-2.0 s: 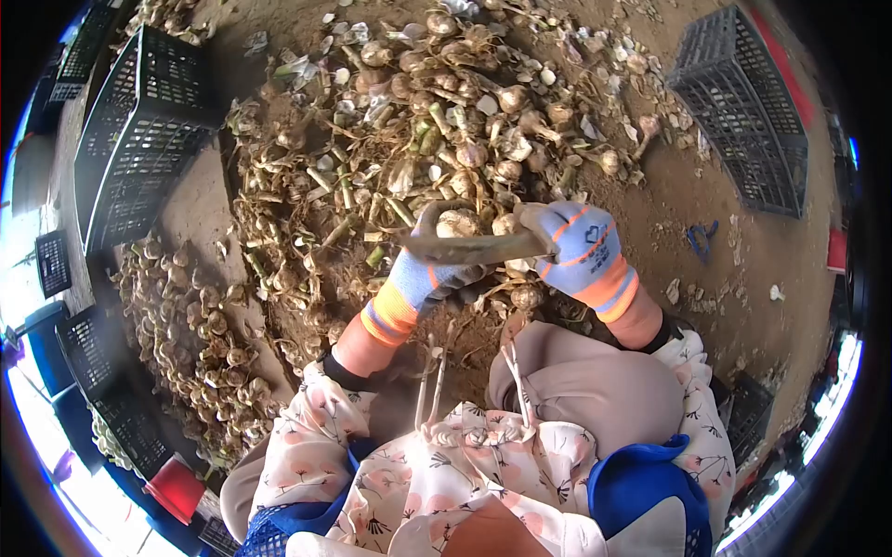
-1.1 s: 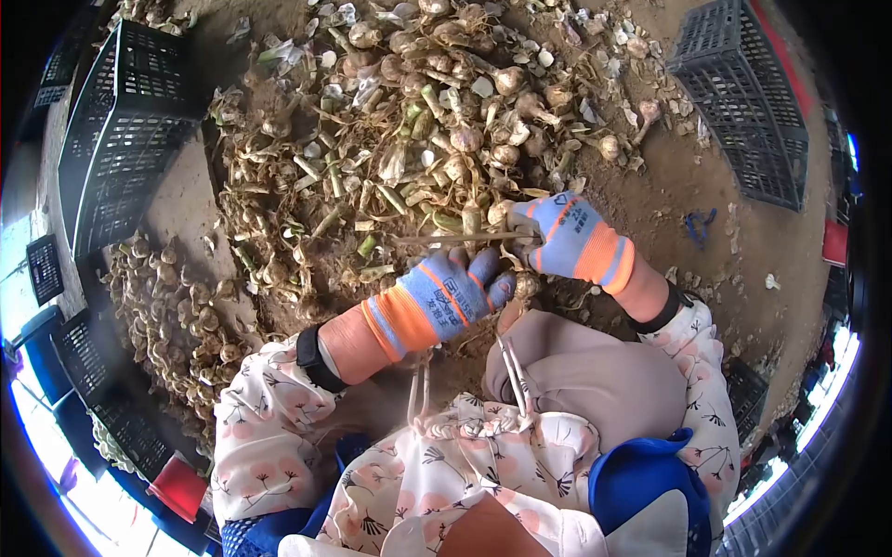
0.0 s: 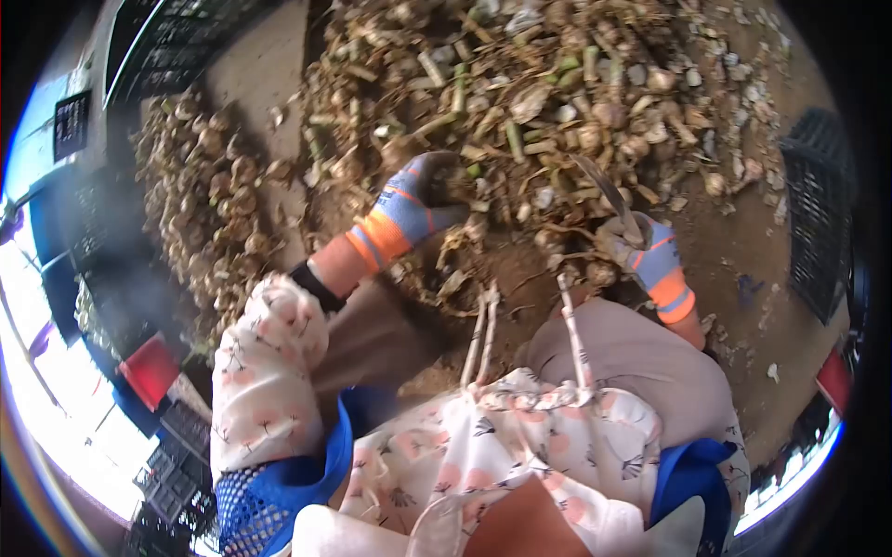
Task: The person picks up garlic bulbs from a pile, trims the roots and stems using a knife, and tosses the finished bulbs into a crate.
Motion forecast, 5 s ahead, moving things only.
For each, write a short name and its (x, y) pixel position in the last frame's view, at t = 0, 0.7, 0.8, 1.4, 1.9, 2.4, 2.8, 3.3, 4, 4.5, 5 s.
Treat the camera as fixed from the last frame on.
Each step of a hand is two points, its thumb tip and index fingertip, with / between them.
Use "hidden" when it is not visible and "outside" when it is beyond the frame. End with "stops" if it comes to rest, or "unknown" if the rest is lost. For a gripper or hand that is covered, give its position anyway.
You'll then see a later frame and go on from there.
curved knife: (616, 203) (646, 244) (640, 253) (739, 249) (616, 234) (639, 225) (639, 227) (598, 237) (693, 219) (620, 235) (605, 216)
garlic bulb: (453, 184) (634, 207) (636, 218) (645, 249) (581, 251) hidden hidden hidden hidden hidden hidden
garlic bulb: hidden hidden hidden hidden hidden hidden hidden (589, 208) (612, 248) (584, 253) hidden
left hand: (465, 214)/(457, 157) (650, 250)/(639, 199) (651, 258)/(630, 198) (667, 301)/(650, 220) (585, 274)/(609, 265) (301, 256)/(316, 224) (436, 172)/(469, 143) (601, 213)/(586, 175) (607, 252)/(631, 219) (580, 278)/(612, 275) (308, 195)/(344, 176)
right hand: (616, 241)/(613, 225) (675, 268)/(690, 233) (670, 271)/(688, 242) (727, 248)/(731, 234) (652, 252)/(647, 219) (638, 254)/(641, 250) (627, 254)/(631, 250) (631, 264)/(643, 228) (686, 244)/(689, 234) (625, 247)/(622, 228) (616, 250)/(623, 242)

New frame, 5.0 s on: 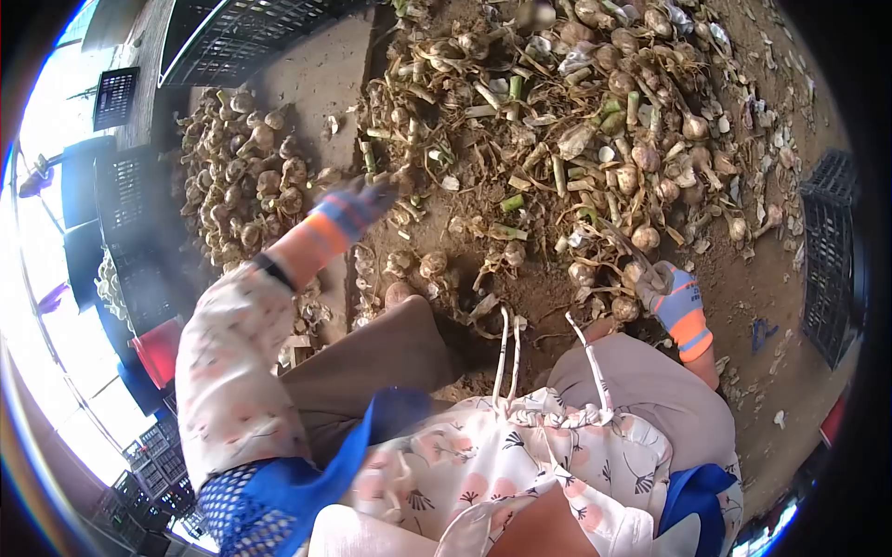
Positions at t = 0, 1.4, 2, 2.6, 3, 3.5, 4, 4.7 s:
curved knife: (634, 253) (719, 288) (670, 282) (667, 251) (673, 230) (650, 295) (713, 251) (642, 272)
garlic bulb: hidden (658, 268) (540, 241) hidden hidden hidden hidden hidden
garlic bulb: (433, 263) hidden hidden (448, 261) (632, 256) (669, 277) (677, 301) (640, 290)
left hand: (359, 205)/(395, 191) (645, 287)/(690, 277) (531, 255)/(553, 242) (464, 273)/(435, 255) (639, 283)/(636, 207) (657, 321)/(674, 256) (661, 349)/(702, 293) (623, 313)/(658, 306)
right hand: (642, 286)/(648, 279) (707, 300)/(710, 286) (663, 291)/(662, 286) (653, 282)/(655, 273) (646, 276)/(641, 235) (670, 318)/(692, 288) (685, 286)/(687, 277) (674, 286)/(671, 266)

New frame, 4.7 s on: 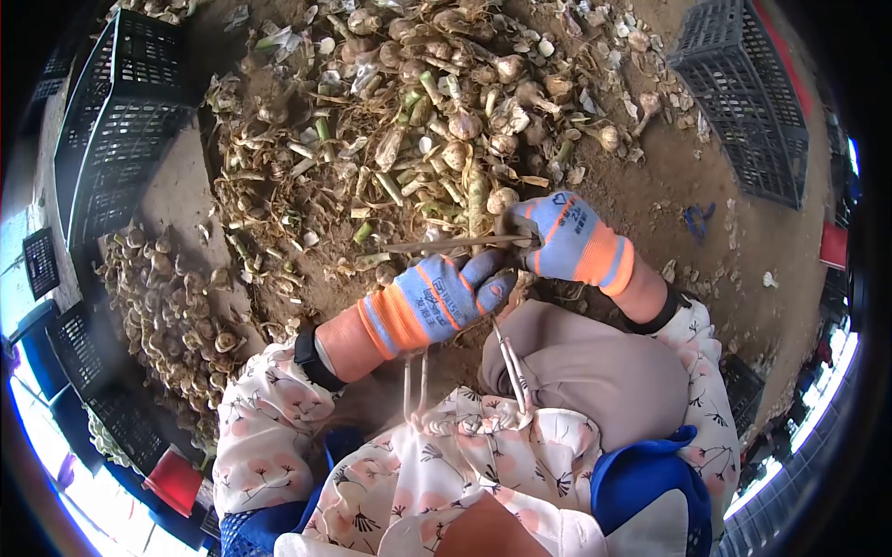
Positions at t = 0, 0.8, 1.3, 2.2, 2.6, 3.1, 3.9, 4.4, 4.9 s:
curved knife: (481, 242) (474, 228) (496, 236) (538, 170) (736, 333) (717, 405) outside (493, 113) (547, 215)
garlic bulb: hidden (296, 321) (190, 283) hidden hidden hidden hidden hidden hidden
garlic bulb: (502, 201) (502, 201) (502, 201) (478, 229) hidden hidden hidden hidden hidden
garlic bulb: hidden hidden hidden hidden hidden hidden hidden (478, 169) (474, 187)
left hand: (478, 291)/(510, 267) (312, 333)/(290, 316) (218, 303)/(200, 270) (477, 248)/(462, 203) (552, 222)/(559, 163) (461, 137)/(461, 87) (398, 229)/(390, 192) (473, 207)/(482, 119) (500, 225)/(474, 158)
right hand: (526, 238)/(512, 220) (490, 253)/(486, 243) (497, 256)/(495, 240) (530, 236)/(509, 206) (715, 350)/(729, 340) (702, 419)/(721, 413) outside (501, 156)/(484, 152) (546, 230)/(548, 192)

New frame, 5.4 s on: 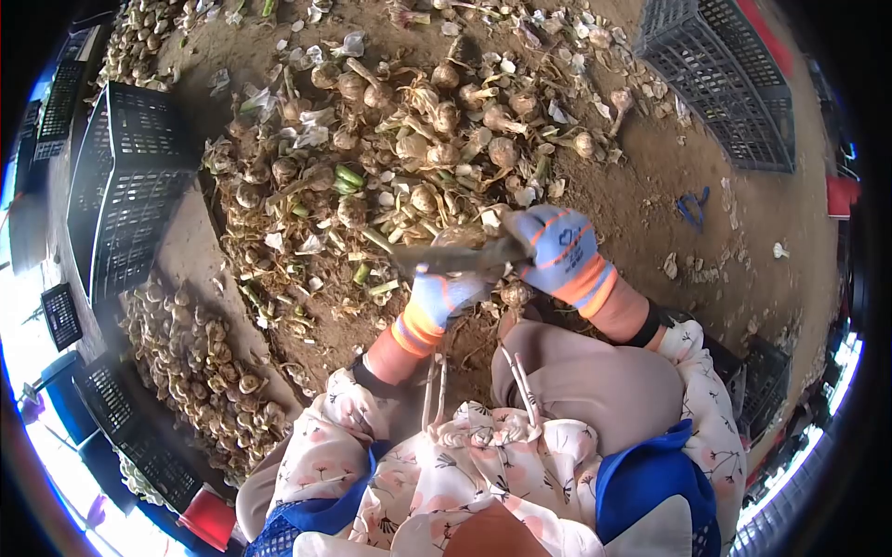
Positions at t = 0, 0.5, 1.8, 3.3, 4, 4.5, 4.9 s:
curved knife: (477, 258) (528, 196) (528, 90) (490, 246) (539, 99) (542, 245) (497, 282)
garlic bulb: (457, 244) (473, 257) hidden hidden hidden hidden hidden
garlic bulb: hidden hidden (446, 121) (481, 265) hidden hidden hidden
garlic bulb: (503, 152) (503, 152) (503, 152) (503, 152) (502, 121) (493, 235) (489, 252)
left hand: (493, 275)/(495, 255) (506, 297)/(465, 202) (393, 223)/(382, 205) (485, 289)/(504, 272) (237, 340)/(212, 320) (518, 273)/(493, 206) (507, 277)/(487, 227)
right hand: (516, 260)/(514, 230) (499, 249)/(492, 225) (517, 109)/(494, 105) (531, 252)/(521, 227) (529, 129)/(524, 128) (542, 268)/(530, 226) (541, 284)/(539, 253)

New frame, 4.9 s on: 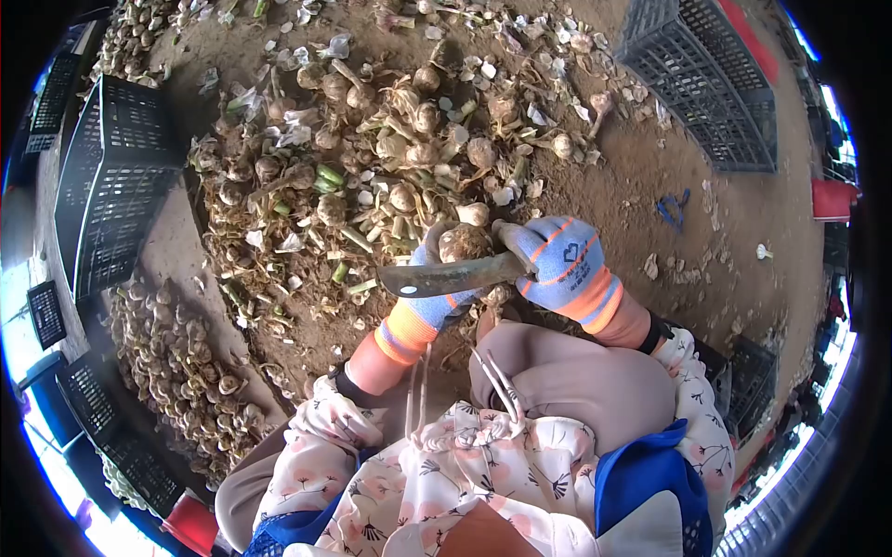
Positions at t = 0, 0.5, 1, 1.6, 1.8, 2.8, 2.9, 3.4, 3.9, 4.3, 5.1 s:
curved knife: (471, 274) (599, 182) (472, 251) (550, 130) (517, 98) (472, 270) (471, 271) (555, 175) (473, 258) (587, 156) (529, 186)
garlic bulb: (464, 246) (450, 265) (451, 271) (259, 307) hidden hidden hidden hidden hidden hidden hidden
garlic bulb: (503, 109) (503, 109) (503, 109) (503, 109) (501, 107) (462, 239) (463, 242) (460, 258) (457, 277) hidden hidden
small garlic bulb: (562, 145) (562, 145) (562, 145) (562, 145) (562, 145) (562, 145) (562, 145) (562, 145) (562, 145) (562, 145) (479, 230)
left hand: (482, 269)/(462, 221) (494, 293)/(471, 245) (466, 296)/(492, 267) (267, 321)/(266, 295) (207, 366)/(179, 348) (485, 281)/(484, 232) (489, 282)/(500, 248) (484, 274)/(471, 219) (467, 294)/(499, 269) (237, 323)/(226, 298) (500, 260)/(485, 208)
right hand: (516, 276)/(513, 244) (602, 199)/(601, 179) (509, 255)/(495, 233) (549, 169)/(561, 160) (511, 109)/(515, 88) (520, 270)/(510, 229) (518, 271)/(510, 235) (550, 225)/(548, 207) (515, 254)/(498, 229) (582, 180)/(592, 169) (513, 242)/(510, 199)

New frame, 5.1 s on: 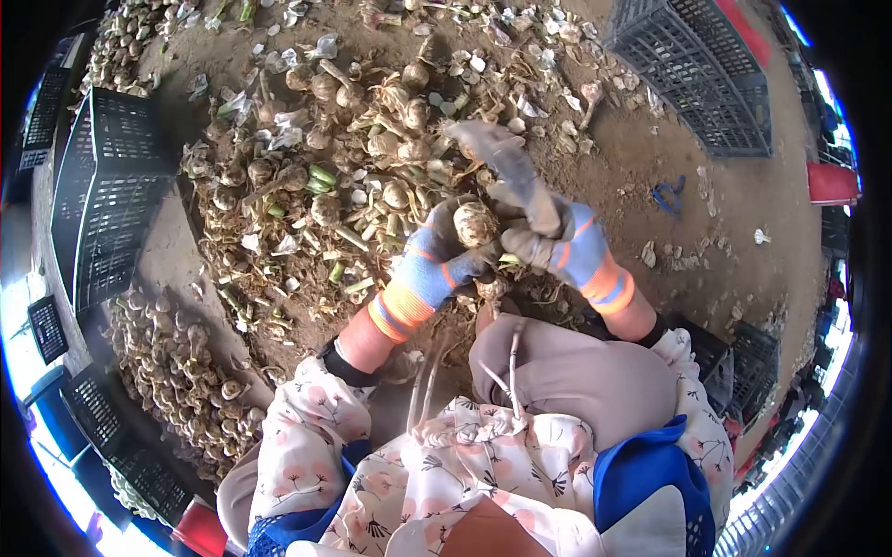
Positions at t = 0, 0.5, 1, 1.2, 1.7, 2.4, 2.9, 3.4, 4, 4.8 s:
curved knife: (521, 178) (770, 319) (675, 231) (520, 148) (472, 249) (578, 217) (462, 279) (637, 199) (495, 274) (517, 254)
small garlic bulb: (474, 224) (738, 341) hidden hidden hidden hidden hidden hidden hidden hidden
brownish garlic bulb: (472, 145) (472, 145) (472, 159) (478, 193) (444, 221) (448, 270) (459, 251) (455, 281) (460, 274) (472, 291)
left hand: (494, 254)/(479, 202) (482, 194)/(481, 160) (478, 183)/(471, 135) (493, 231)/(469, 162) (446, 239)/(452, 208) (475, 297)/(466, 244) (440, 248)/(468, 234) (477, 326)/(472, 251) (489, 304)/(496, 281) (452, 316)/(499, 280)
right hand: (507, 236)/(502, 192) (750, 350)/(768, 338) (644, 269)/(650, 243) (501, 202)/(490, 167) (516, 257)/(502, 208) (565, 223)/(570, 215) (508, 278)/(500, 243) (615, 198)/(617, 195) (527, 268)/(515, 227) (532, 265)/(519, 247)

